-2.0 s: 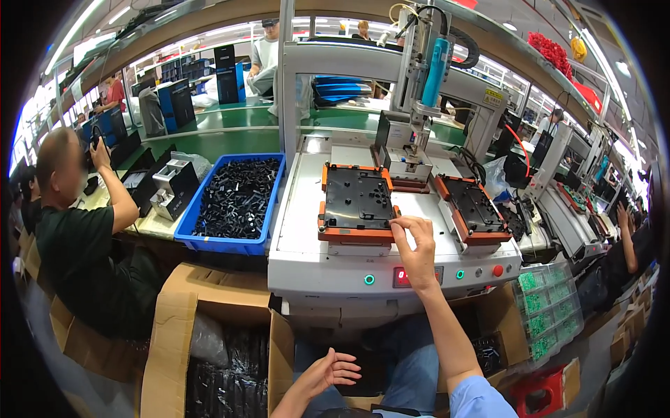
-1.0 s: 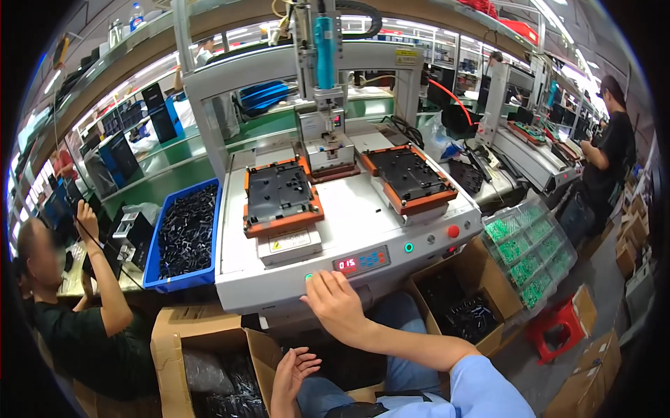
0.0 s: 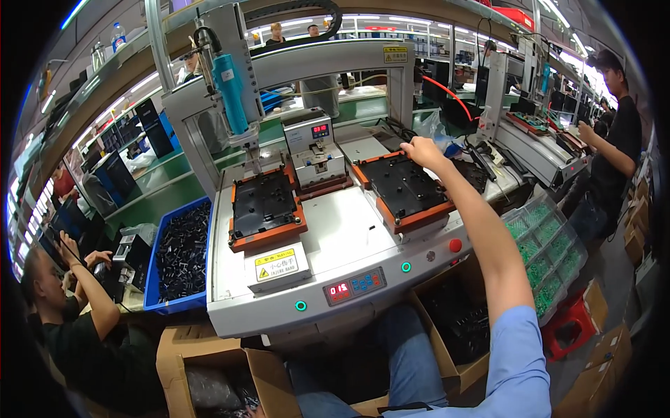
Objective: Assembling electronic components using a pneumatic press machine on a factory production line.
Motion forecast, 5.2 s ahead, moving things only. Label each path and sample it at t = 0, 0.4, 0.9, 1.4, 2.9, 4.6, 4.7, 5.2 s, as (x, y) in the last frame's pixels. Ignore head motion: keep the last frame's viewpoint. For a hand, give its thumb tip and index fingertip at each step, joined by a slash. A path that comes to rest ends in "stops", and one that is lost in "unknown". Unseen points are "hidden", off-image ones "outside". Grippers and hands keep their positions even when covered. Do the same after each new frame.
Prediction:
black ribbed plastic housing: (405, 185) (405, 185) (402, 179) (469, 168) (461, 176) (461, 176) hidden hidden
small black plastic clip: hidden hidden hidden hidden hidden (479, 316) (469, 312) (352, 343)
left hand: (262, 409)/(258, 403) (260, 411)/(256, 406) (265, 409)/(259, 404) (262, 401)/(256, 397) (332, 387)/(330, 369) (330, 378)/(326, 366) (331, 377)/(327, 364) (337, 379)/(329, 366)
right hand: (404, 146)/(412, 151) (412, 152)/(419, 158) (420, 168)/(426, 178) (486, 164)/(485, 175) (464, 320)/(471, 309) (477, 313)/(479, 314) (467, 310)/(467, 309) (354, 347)/(359, 343)

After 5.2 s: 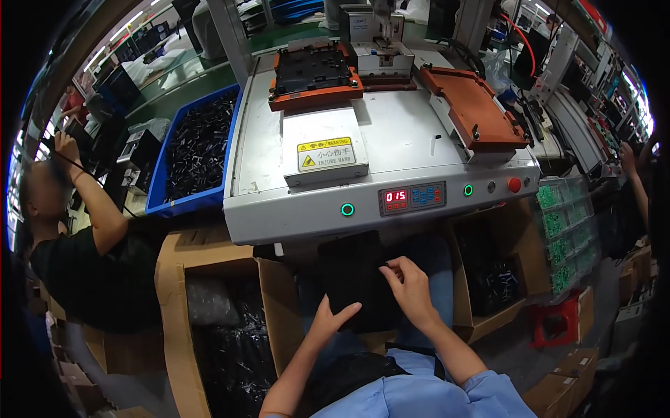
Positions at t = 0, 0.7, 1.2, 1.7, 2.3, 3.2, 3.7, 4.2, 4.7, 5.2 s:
small black plastic clip: (383, 265) (394, 265) (386, 269) (393, 282) (384, 278) stops
flat black plastic cover: hidden hidden hidden hidden hidden hidden hidden hidden (485, 226) (467, 229)
right hand: (386, 270)/(391, 267) (395, 270)/(400, 265) (388, 275)/(393, 267) (408, 262)/(406, 265) (467, 233)/(472, 227) (461, 236)/(465, 228) (465, 241)/(468, 232) (492, 226)/(497, 218) (476, 240)/(493, 227) (456, 243)/(478, 223)

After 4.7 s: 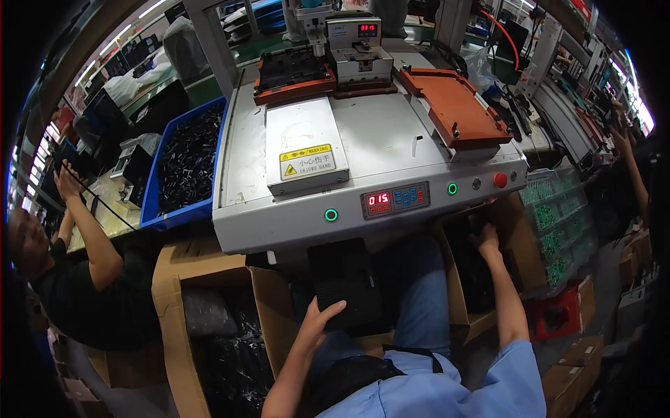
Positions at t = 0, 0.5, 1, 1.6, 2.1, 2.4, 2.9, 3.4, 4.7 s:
black ribbed plastic housing: (344, 284) (347, 284) (350, 288) (354, 288) (356, 290) (349, 299) (391, 278) (482, 87) (457, 107)
flat black plastic cover: (476, 224) (457, 228) (373, 277) (375, 278) (377, 280) (364, 293) hidden hidden hidden
left hand: (343, 303)/(338, 292) (348, 306)/(338, 292) (354, 311)/(347, 294) (359, 313)/(353, 296) (362, 315)/(358, 301) (338, 304)/(340, 295) (306, 293)/(356, 309) (313, 293)/(356, 305) (313, 298)/(349, 304)
right hand: (469, 238)/(485, 224) (446, 243)/(468, 221) (361, 289)/(368, 261) (363, 289)/(373, 263) (365, 283)/(369, 260) (367, 324)/(367, 289) (419, 283)/(421, 269) (501, 69)/(503, 78) (461, 68)/(471, 82)

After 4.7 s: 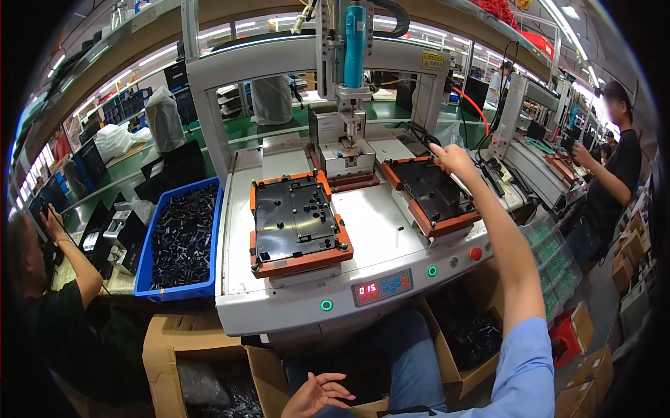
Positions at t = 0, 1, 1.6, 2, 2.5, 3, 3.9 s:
black ribbed plastic housing: (432, 188) (412, 167) stops
right hand: (435, 151)/(445, 162) (446, 258)/(455, 234) (416, 274)/(423, 261) (359, 256)/(364, 232) (329, 218)/(339, 222) (336, 235)/(342, 235) (322, 165)/(334, 174)

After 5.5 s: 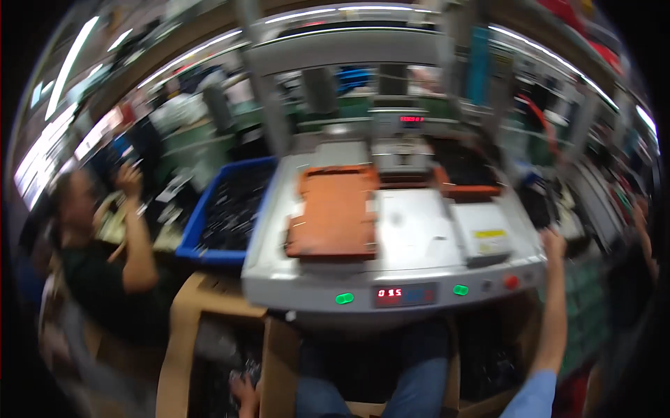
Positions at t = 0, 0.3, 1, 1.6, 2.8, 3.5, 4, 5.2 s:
black ribbed plastic housing: hidden hidden (271, 353) (221, 360) (307, 373) (307, 374) (301, 375) (307, 375)
small black plastic clip: hidden hidden hidden hidden (500, 357) (509, 348) (320, 362) (332, 365)
left hand: (259, 382)/(244, 373) (278, 379)/(273, 382) (274, 359)/(266, 352) (204, 378)/(201, 369) (323, 367)/(349, 372) (322, 369)/(350, 363) (324, 371)/(333, 352) (326, 365)/(341, 350)
right hand: (545, 232)/(547, 228) (524, 311)/(520, 306) (423, 351)/(422, 347) (474, 347)/(474, 343) (502, 359)/(503, 355) (508, 350)/(514, 343) (327, 370)/(326, 362) (337, 370)/(336, 367)

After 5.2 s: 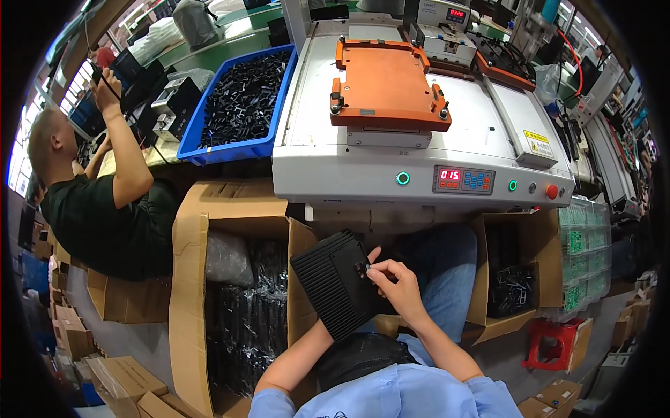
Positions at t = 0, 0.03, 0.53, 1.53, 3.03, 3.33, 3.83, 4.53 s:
black ribbed plastic housing: (338, 283) (338, 284) (342, 284) hidden (384, 294) (378, 296) (375, 286) (399, 71)
flat black plastic cover: hidden hidden hidden (491, 237) (401, 310) (394, 308) hidden hidden
left hand: (362, 268)/(374, 250) (360, 268)/(376, 251) (374, 281)/(388, 269) unknown
right hand: (373, 274)/(372, 270) (374, 274)/(372, 271) (376, 272)/(374, 264) (487, 243)/(494, 242) (427, 308)/(397, 286) (417, 313)/(383, 300) (411, 303)/(403, 283) (422, 37)/(428, 59)

